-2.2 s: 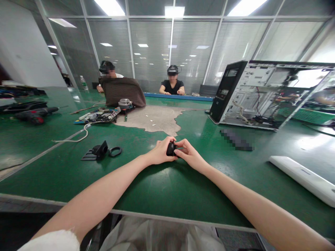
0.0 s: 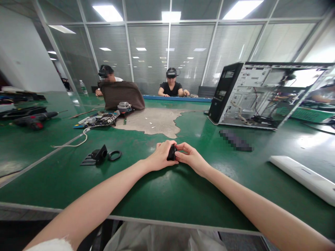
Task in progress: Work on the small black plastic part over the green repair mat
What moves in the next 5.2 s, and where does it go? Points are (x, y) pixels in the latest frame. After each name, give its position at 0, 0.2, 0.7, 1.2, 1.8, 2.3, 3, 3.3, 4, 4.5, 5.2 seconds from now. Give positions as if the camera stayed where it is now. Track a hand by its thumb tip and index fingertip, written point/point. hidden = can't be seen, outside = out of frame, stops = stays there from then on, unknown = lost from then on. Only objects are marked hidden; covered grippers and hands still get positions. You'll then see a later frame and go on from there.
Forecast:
left hand: (178, 163)/(178, 145) (178, 163)/(178, 146) (180, 166)/(179, 141) (175, 167)/(176, 138) (175, 162)/(174, 146) stops

